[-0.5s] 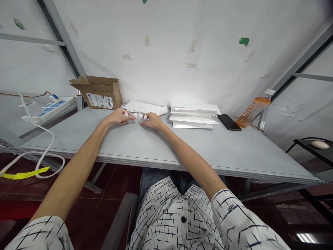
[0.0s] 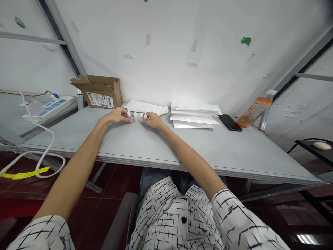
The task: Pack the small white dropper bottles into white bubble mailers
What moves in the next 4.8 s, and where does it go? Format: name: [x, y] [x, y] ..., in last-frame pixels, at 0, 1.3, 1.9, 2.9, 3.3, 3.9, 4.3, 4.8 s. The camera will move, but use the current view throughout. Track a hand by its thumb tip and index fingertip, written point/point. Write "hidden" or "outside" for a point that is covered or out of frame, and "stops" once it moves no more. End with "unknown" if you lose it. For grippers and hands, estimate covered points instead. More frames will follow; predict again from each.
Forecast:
white bubble mailer: [195, 107] [195, 107] [195, 107] [207, 85] [196, 118] [197, 125] [191, 124] [184, 126]
left hand: [134, 122]/[134, 119] [135, 124]/[133, 120] [141, 103]/[139, 99] [186, 118]/[185, 106] [192, 129]/[194, 108] [185, 132]/[189, 117] [184, 129]/[187, 118] [179, 130]/[176, 121]
right hand: [141, 122]/[142, 120] [140, 123]/[143, 120] [178, 110]/[176, 106] [227, 98]/[222, 102] [212, 116]/[210, 116] unknown

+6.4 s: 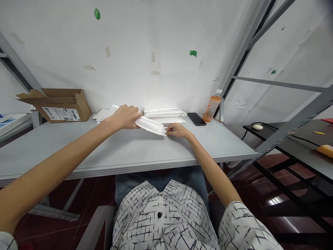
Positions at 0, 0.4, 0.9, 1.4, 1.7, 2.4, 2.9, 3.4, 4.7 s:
white bubble mailer: [143, 122] [119, 101] [119, 108] [118, 113] stops
small white dropper bottle: hidden [161, 128] [161, 130] [159, 130] [155, 132] [135, 128] [125, 125] [122, 125] [118, 127]
small white dropper bottle: hidden [165, 130] [165, 132] [164, 131] [162, 131] [164, 128] [166, 129] [163, 129] [154, 130]
left hand: [141, 126]/[138, 120] [126, 107]/[119, 101] [123, 107]/[117, 96] [143, 116]/[144, 115] [156, 135]/[158, 132] [142, 129]/[144, 128] [130, 127]/[133, 123] [130, 129]/[129, 124] [118, 128]/[118, 130]
right hand: [167, 133]/[167, 134] [169, 133]/[168, 134] [169, 133]/[169, 134] [167, 133]/[167, 134] [162, 131]/[162, 131] [164, 132]/[168, 134] [163, 131]/[166, 130] [160, 132]/[162, 132] [149, 135]/[155, 134]

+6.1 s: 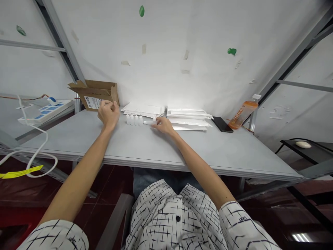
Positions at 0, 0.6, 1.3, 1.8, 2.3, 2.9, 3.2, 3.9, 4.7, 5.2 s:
small white dropper bottle: [154, 117] [154, 117] [154, 117] [154, 117] [154, 117] [154, 117] [154, 117] [154, 117] [151, 126] [149, 124]
right hand: [152, 126]/[156, 126] [149, 128]/[148, 120] [147, 126]/[149, 122] [156, 127]/[154, 120] [154, 121]/[159, 113] [150, 122]/[147, 122] [153, 121]/[150, 119] [145, 124]/[147, 120] [158, 128]/[157, 127] [151, 126]/[154, 126]

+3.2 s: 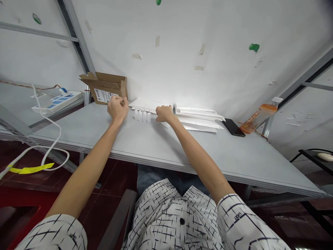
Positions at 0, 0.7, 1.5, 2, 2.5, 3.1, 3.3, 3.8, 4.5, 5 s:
small white dropper bottle: [164, 126] [164, 126] [161, 124] [159, 121] [157, 119] [157, 119] [162, 120] [158, 119] stops
left hand: [125, 99]/[127, 103] [126, 99]/[128, 105] [126, 99]/[128, 104] [126, 99]/[128, 105] [127, 100]/[129, 105] [122, 95]/[127, 102] [138, 99]/[141, 107] [187, 119]/[185, 119] [185, 125]/[185, 119] [185, 127]/[186, 121]
right hand: [161, 119]/[158, 117] [153, 121]/[154, 117] [166, 127]/[165, 125] [159, 124]/[162, 123] [156, 123]/[158, 122] [155, 123]/[157, 120] [162, 119]/[162, 117] [213, 115]/[209, 110] [212, 116]/[209, 114] [217, 113]/[214, 112]

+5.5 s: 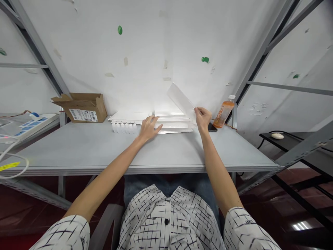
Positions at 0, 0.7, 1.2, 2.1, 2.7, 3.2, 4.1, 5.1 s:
white bubble mailer: [184, 106] [177, 126] [177, 133] [172, 128] [164, 122] [161, 123] [163, 127] [164, 128]
left hand: [162, 125]/[160, 118] [169, 135]/[169, 118] [167, 138]/[172, 122] [162, 132]/[165, 124] [158, 121]/[159, 118] [157, 121]/[159, 119] [163, 132]/[158, 122] [164, 131]/[159, 124]
right hand: [197, 108]/[194, 109] [185, 121]/[188, 125] [179, 122]/[185, 131] [189, 118]/[188, 126] [186, 125]/[186, 129] [182, 130]/[183, 133] [177, 140]/[175, 134] [177, 141]/[176, 142]

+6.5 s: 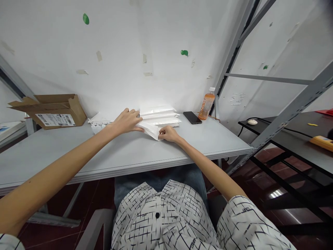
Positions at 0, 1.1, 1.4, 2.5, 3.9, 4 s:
white bubble mailer: [143, 126] [118, 105] [113, 105] [114, 114] [112, 116] [112, 116]
left hand: [144, 130]/[138, 122] [123, 111]/[115, 104] [118, 108]/[111, 102] [109, 103]/[106, 107] [159, 135]/[158, 135] [158, 134]/[158, 135]
right hand: [159, 137]/[160, 138] [166, 131]/[168, 134] [166, 132]/[168, 134] [166, 131]/[168, 133] [164, 126]/[167, 131] [164, 125]/[167, 131]

